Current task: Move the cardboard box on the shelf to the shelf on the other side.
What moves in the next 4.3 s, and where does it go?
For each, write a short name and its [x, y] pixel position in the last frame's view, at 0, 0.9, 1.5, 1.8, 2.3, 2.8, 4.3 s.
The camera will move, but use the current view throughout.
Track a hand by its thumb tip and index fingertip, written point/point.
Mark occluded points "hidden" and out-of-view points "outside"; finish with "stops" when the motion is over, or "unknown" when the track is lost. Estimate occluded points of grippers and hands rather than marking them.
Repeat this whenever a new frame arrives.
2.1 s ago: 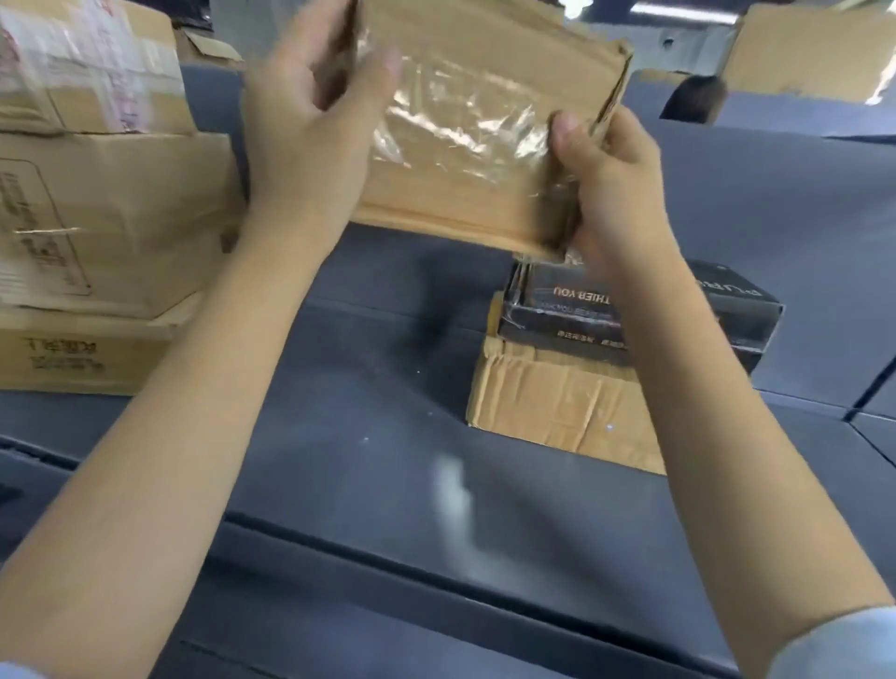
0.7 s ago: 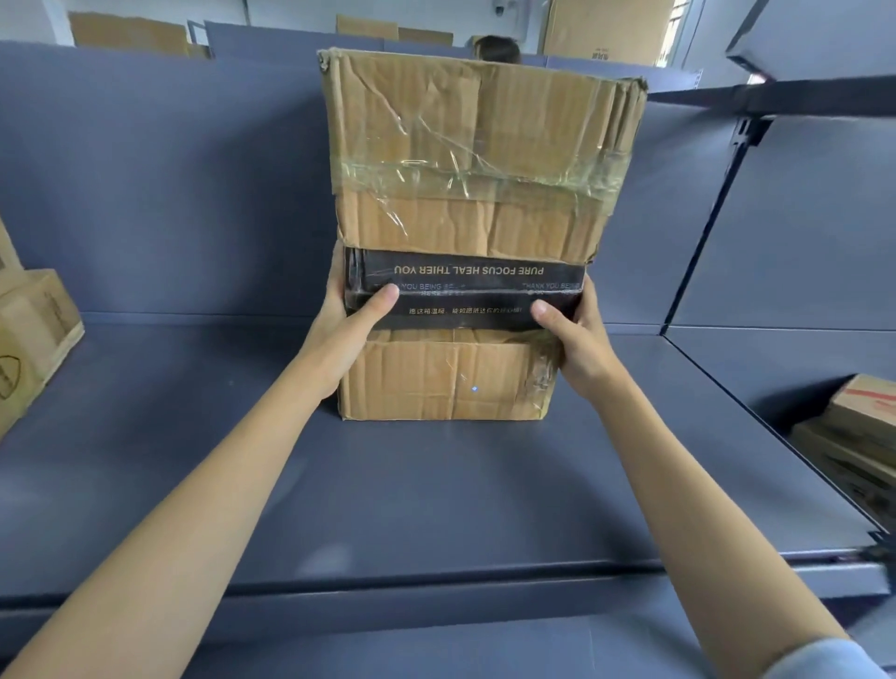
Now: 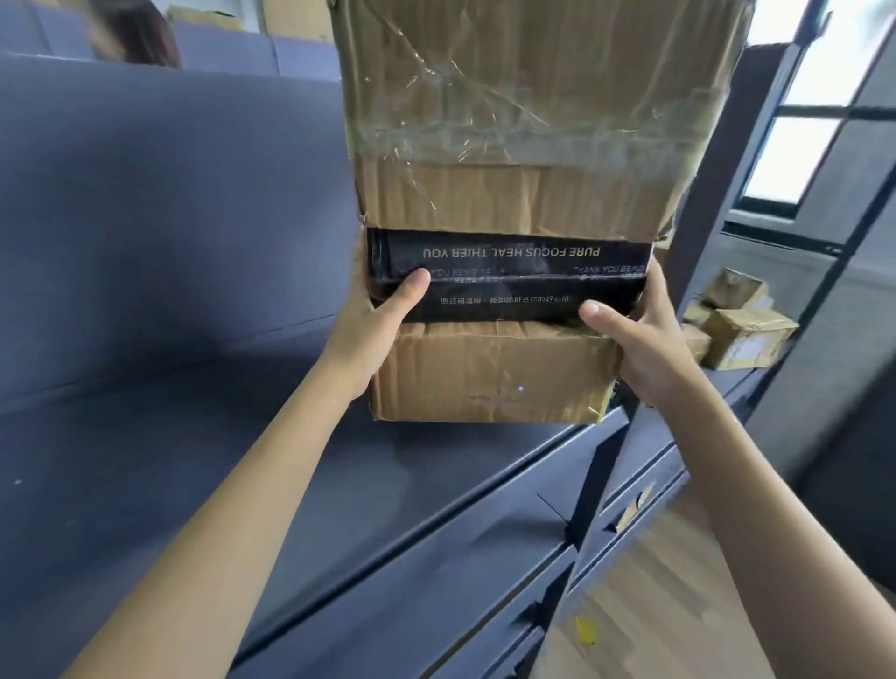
large clear-taped cardboard box: [532, 119] [618, 138] outside outside outside [834, 312] [595, 327]
black printed box: [507, 277] [583, 314] [792, 422] [890, 436] outside [779, 413] [527, 389]
cardboard box with yellow tape: [493, 372] [566, 433] [746, 568] [847, 574] outside [801, 455] [616, 424]
left hand: [426, 271]/[407, 248] [503, 296]/[471, 254] [698, 390]/[639, 311] [801, 401]/[725, 325] outside/[881, 360] [755, 381]/[720, 353] [600, 436]/[565, 422]
right hand: [579, 304]/[600, 252] [689, 356]/[694, 295] outside outside outside [867, 427]/[875, 404] [650, 378]/[648, 346]

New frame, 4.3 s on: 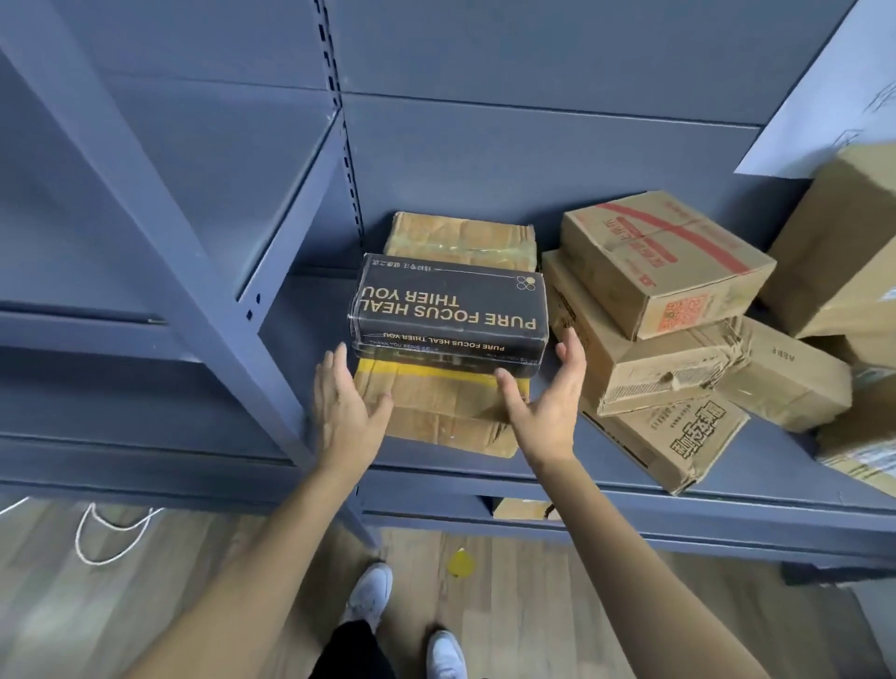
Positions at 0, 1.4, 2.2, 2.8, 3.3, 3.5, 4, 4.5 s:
left hand: [383, 389]/[339, 342] outside outside outside outside outside outside outside
right hand: [501, 365]/[563, 324] outside outside outside outside outside outside outside

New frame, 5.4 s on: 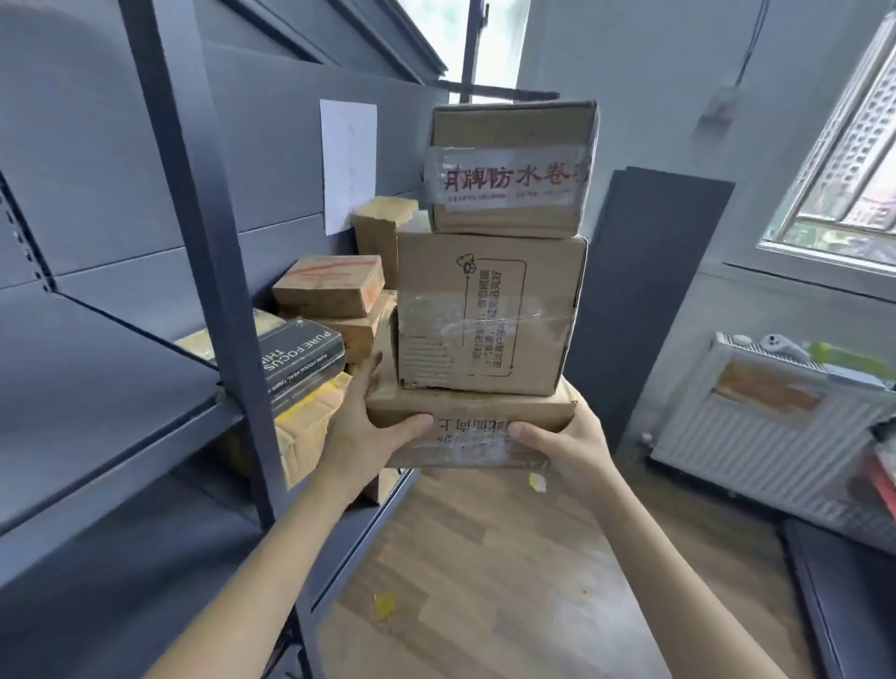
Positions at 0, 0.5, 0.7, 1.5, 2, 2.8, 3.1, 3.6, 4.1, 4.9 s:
flat cardboard box with black characters: [469, 424] [368, 334] [331, 304] [230, 297] [237, 334] [219, 358] stops
cube cardboard box with torn corner: [487, 308] [382, 225] [339, 187] [327, 239] [318, 239] stops
small box with red-lettered tape: [511, 168] [383, 115] [321, 82] [428, 292] [428, 292] [428, 292] [428, 292] [436, 294] [431, 301] [436, 305]
left hand: [437, 416]/[383, 346] [357, 303]/[301, 270] [327, 265]/[278, 231] [304, 244]/[264, 200] [283, 323]/[212, 316] [361, 327]/[350, 308] [404, 329]/[407, 316] [437, 305]/[435, 300] [439, 310]/[408, 290] [447, 293]/[418, 281]
right hand: [509, 432]/[524, 379] [414, 300]/[412, 285] [386, 265]/[384, 257] [343, 298]/[358, 298] [348, 279]/[355, 263] [428, 336]/[439, 328] [443, 331]/[448, 321] [459, 318]/[463, 309] [445, 309]/[452, 308] [448, 298]/[441, 297]

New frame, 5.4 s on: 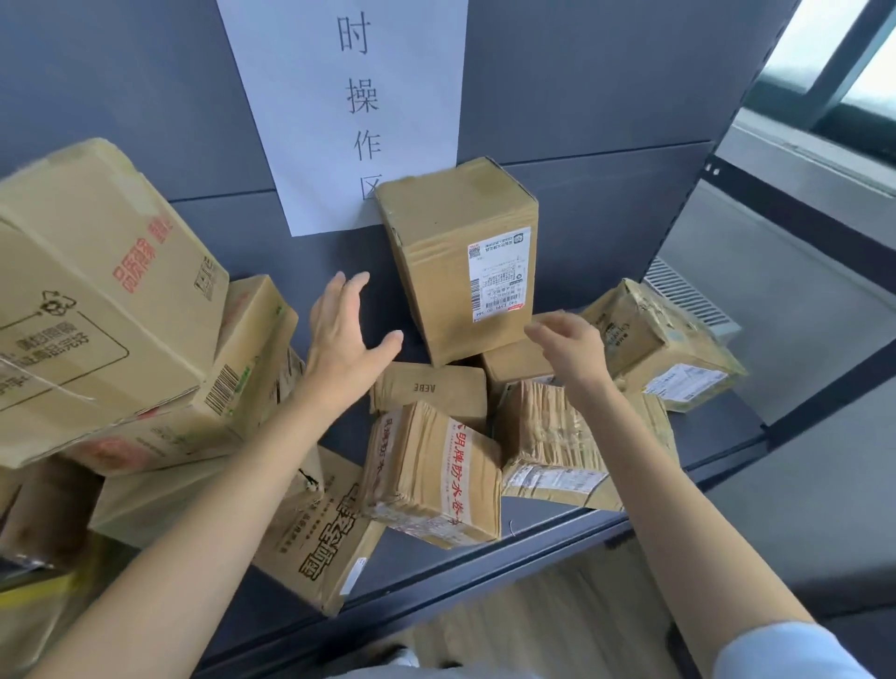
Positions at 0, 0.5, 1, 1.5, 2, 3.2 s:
smooth box with shipping label: [459, 259] [457, 262] [493, 265] [475, 293] [433, 302] outside
wrinkled box with shipping label: [581, 445] [581, 445] [581, 445] [581, 445] [578, 446] outside
left hand: [395, 327]/[363, 268] [436, 311]/[413, 280] [454, 304]/[425, 240] [427, 336]/[423, 284] [399, 344]/[368, 298] outside
right hand: [525, 321]/[536, 316] [497, 304]/[503, 277] [518, 289]/[522, 263] [566, 336]/[546, 306] [563, 478]/[548, 372] outside/[531, 665]

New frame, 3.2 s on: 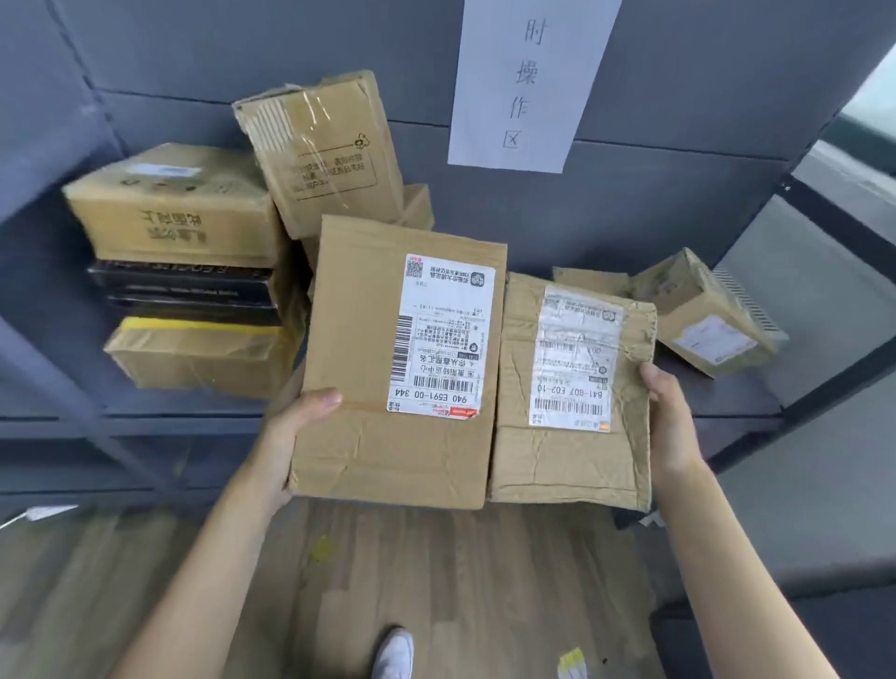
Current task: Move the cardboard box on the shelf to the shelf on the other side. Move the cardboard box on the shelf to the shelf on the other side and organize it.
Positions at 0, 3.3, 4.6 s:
smooth box with shipping label: [402, 364] outside outside
wrinkled box with shipping label: [574, 392] outside outside
left hand: [350, 393]/[347, 373] outside outside
right hand: [636, 371]/[572, 359] outside outside

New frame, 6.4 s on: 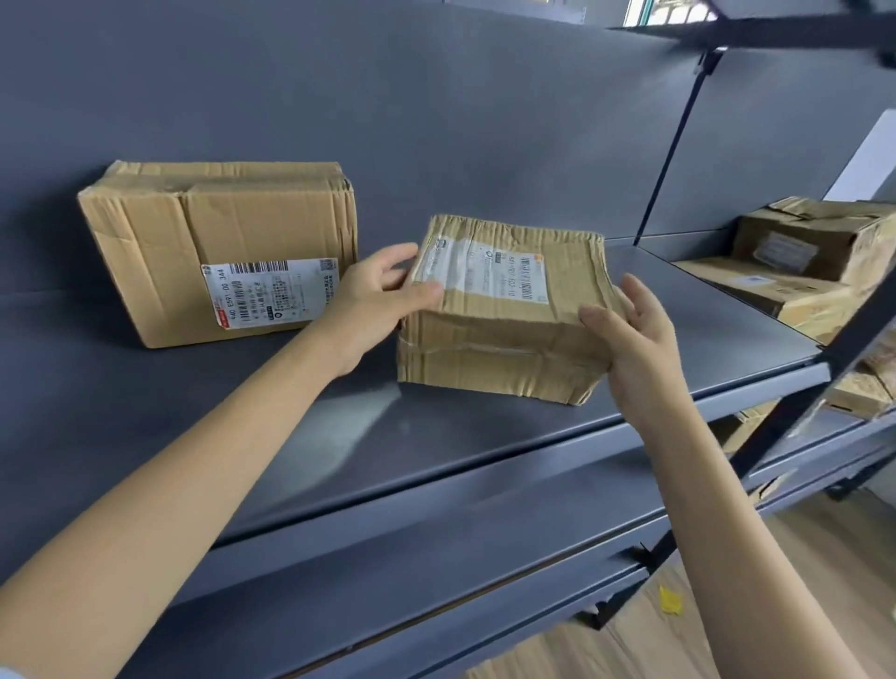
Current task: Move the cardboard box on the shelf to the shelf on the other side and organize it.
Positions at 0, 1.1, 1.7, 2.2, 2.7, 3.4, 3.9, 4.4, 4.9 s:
wrinkled box with shipping label: [507, 308] [482, 283] [467, 253] [439, 238] [442, 235] [432, 247] [432, 247] hidden hidden
left hand: [439, 291]/[425, 248] [433, 291]/[409, 212] [397, 265]/[404, 215] [365, 252]/[372, 193] [373, 254]/[383, 186] [335, 332]/[341, 256] [547, 407]/[543, 354] outside outside
right hand: [572, 310]/[612, 273] [512, 286]/[542, 251] [496, 253]/[515, 226] [460, 239]/[479, 212] [457, 249]/[492, 214] [470, 290]/[536, 265] [676, 398]/[730, 350] outside outside

